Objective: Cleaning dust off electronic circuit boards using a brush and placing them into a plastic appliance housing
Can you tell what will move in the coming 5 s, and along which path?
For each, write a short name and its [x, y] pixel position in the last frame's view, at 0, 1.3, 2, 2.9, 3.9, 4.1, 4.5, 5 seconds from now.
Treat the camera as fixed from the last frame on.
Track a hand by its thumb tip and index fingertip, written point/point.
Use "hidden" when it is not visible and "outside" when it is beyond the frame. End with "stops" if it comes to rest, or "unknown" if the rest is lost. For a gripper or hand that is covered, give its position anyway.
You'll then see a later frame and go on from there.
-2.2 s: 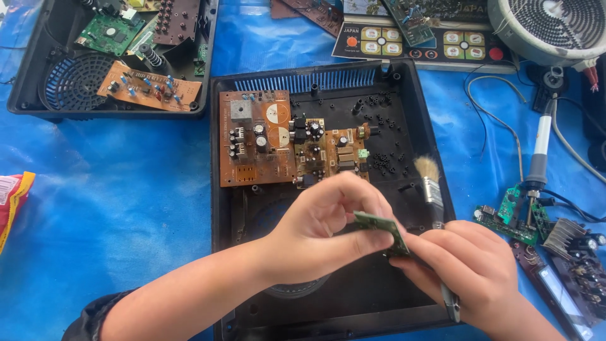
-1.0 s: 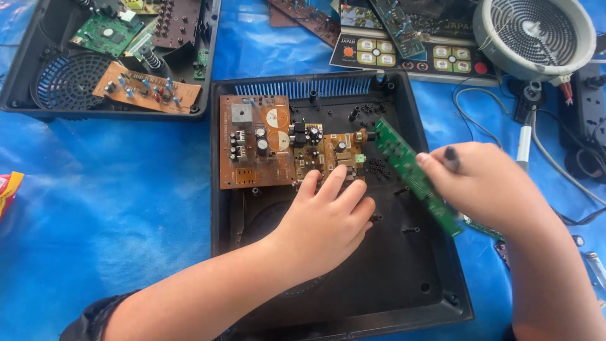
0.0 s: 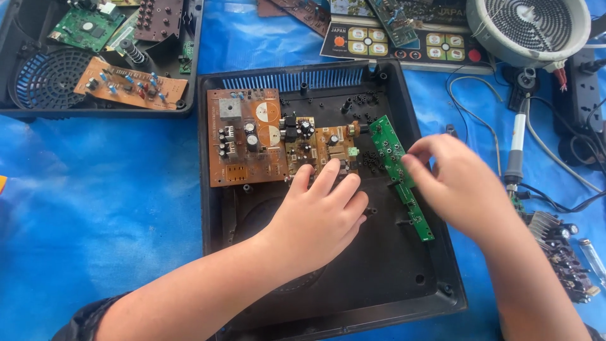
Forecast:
long green circuit board: [401, 176] [385, 162] [375, 173] stops
left hand: [361, 216]/[355, 201] [347, 213]/[357, 195] [348, 212]/[356, 196] [349, 207]/[353, 193] [350, 212]/[356, 193] [350, 210]/[355, 193] [348, 208]/[355, 196] [345, 192]/[349, 185]
right hand: [411, 156]/[415, 154] [392, 153]/[396, 139] [389, 157]/[384, 163] [385, 174]/[379, 168] [415, 148]/[384, 156] [414, 148]/[387, 156] [397, 161]/[380, 182] [398, 161]/[379, 183]

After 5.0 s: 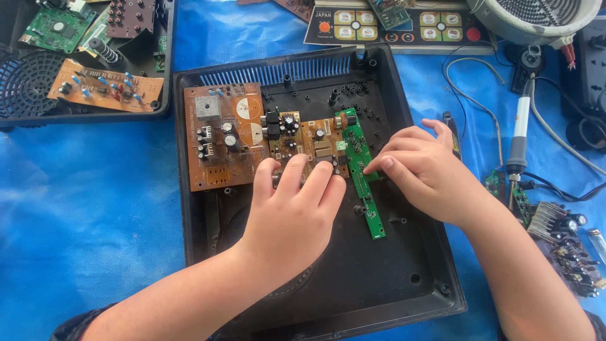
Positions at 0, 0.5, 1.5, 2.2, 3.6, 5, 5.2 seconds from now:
left hand: [328, 192]/[333, 184] [322, 192]/[327, 177] [307, 156]/[313, 160] [312, 154]/[312, 163] [309, 151]/[310, 170] [314, 154]/[313, 168] [313, 154]/[313, 168]
right hand: [385, 156]/[369, 179] [381, 159]/[370, 178] [374, 172]/[367, 164] [372, 173]/[366, 167] [372, 136]/[371, 141] stops

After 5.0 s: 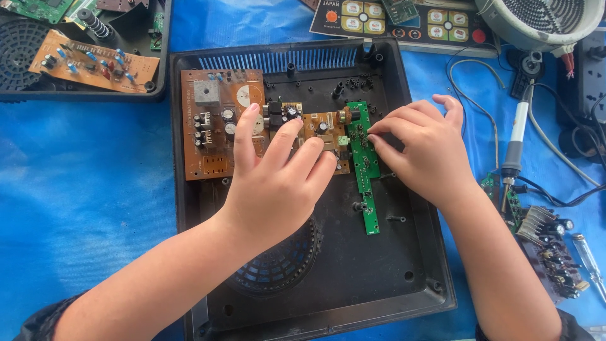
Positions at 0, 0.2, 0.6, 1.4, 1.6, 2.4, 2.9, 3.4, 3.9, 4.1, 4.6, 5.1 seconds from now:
black-handled paintbrush: [452, 132] [452, 132] [452, 132] [452, 132] [452, 132] [529, 168] [560, 226] [551, 212] outside outside outside outside
small green circuit board with USB port: hidden hidden hidden hidden [509, 231] [509, 231] [492, 220] [480, 222] [399, 323] [390, 324] [353, 321] outside
left hand: [318, 149]/[317, 163] [317, 148]/[317, 163] [320, 150]/[318, 163] [322, 142]/[321, 160] [328, 139]/[328, 161] outside outside outside [409, 323]/[422, 266] [369, 325]/[405, 254] [317, 317]/[363, 263] outside/[288, 328]
right hand: [375, 136]/[374, 139] [375, 137]/[374, 138] [373, 138]/[373, 137] [473, 104]/[471, 103] [514, 120]/[521, 116] [519, 153]/[501, 138] [487, 217]/[498, 218] [486, 212]/[501, 208] outside/[602, 280] outside outside outside

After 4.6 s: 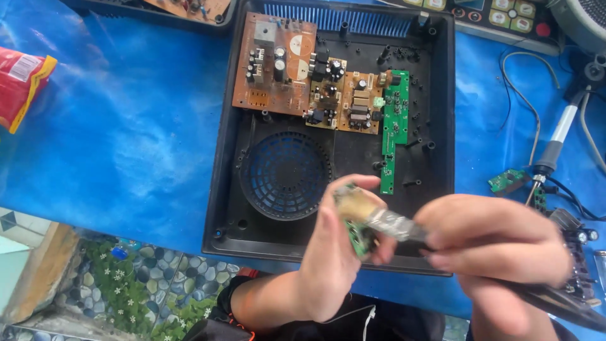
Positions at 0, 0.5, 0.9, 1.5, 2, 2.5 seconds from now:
black-handled paintbrush: [459, 254] [451, 277] [434, 245] [421, 217] [413, 219] [455, 226]
small green circuit board with USB port: [353, 223] [304, 213] [297, 210] [317, 192] [319, 188] [336, 195]
left hand: [323, 210]/[372, 189] [263, 220]/[300, 202] [262, 222]/[295, 204] [286, 185]/[312, 179] [294, 181]/[324, 174] [306, 189]/[340, 160]
right hand: [472, 292]/[441, 262] [471, 315]/[416, 288] [446, 248]/[420, 257] [438, 219]/[428, 213] [430, 214]/[428, 200] [417, 204]/[401, 189]

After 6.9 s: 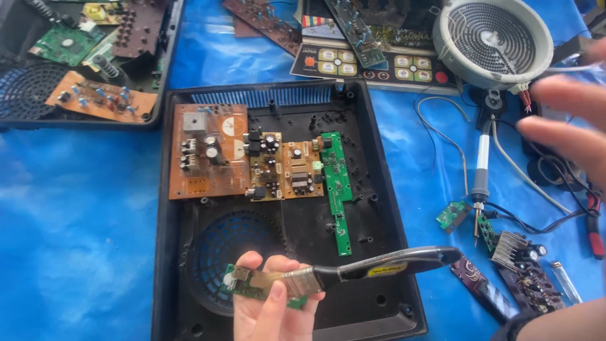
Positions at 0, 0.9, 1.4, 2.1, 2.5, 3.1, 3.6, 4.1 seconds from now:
black-handled paintbrush: [350, 271] [380, 233] [405, 307] [389, 313] [391, 321] [388, 333] [389, 306] [386, 323]
small green circuit board with USB port: [263, 287] [292, 285] [310, 299] [302, 313] [287, 304] [286, 306] [288, 311] [285, 311]
left hand: [281, 283]/[258, 259] [264, 276]/[288, 225] [283, 279]/[328, 235] [276, 285]/[305, 240] [257, 280]/[284, 246] [252, 289]/[280, 246] [254, 286]/[287, 254] [252, 286]/[293, 275]
right hand: [539, 145]/[527, 98] [441, 269]/[407, 262] [464, 326]/[439, 324] [447, 336]/[433, 332] [442, 320]/[417, 326] outside [457, 327]/[436, 325] outside/[409, 340]

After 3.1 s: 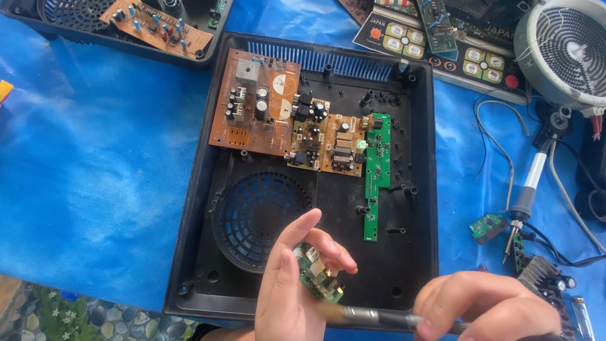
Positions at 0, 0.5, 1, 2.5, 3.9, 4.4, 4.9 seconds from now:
black-handled paintbrush: [431, 324] [435, 297] [428, 314] [483, 317] [429, 284] [421, 284] [426, 282]
small green circuit board with USB port: [318, 274] [321, 279] [320, 279] [334, 290] [340, 274] [339, 276] [343, 281]
left hand: [287, 249]/[319, 214] [290, 247]/[328, 223] [291, 246]/[333, 245] [325, 256]/[328, 265] [290, 282]/[317, 251] [290, 280]/[319, 251] [298, 273]/[331, 249]
right hand: outside [513, 335]/[491, 328] outside/[454, 336] outside/[567, 321] [376, 312]/[374, 291] [369, 308]/[366, 281] [433, 336]/[426, 307]

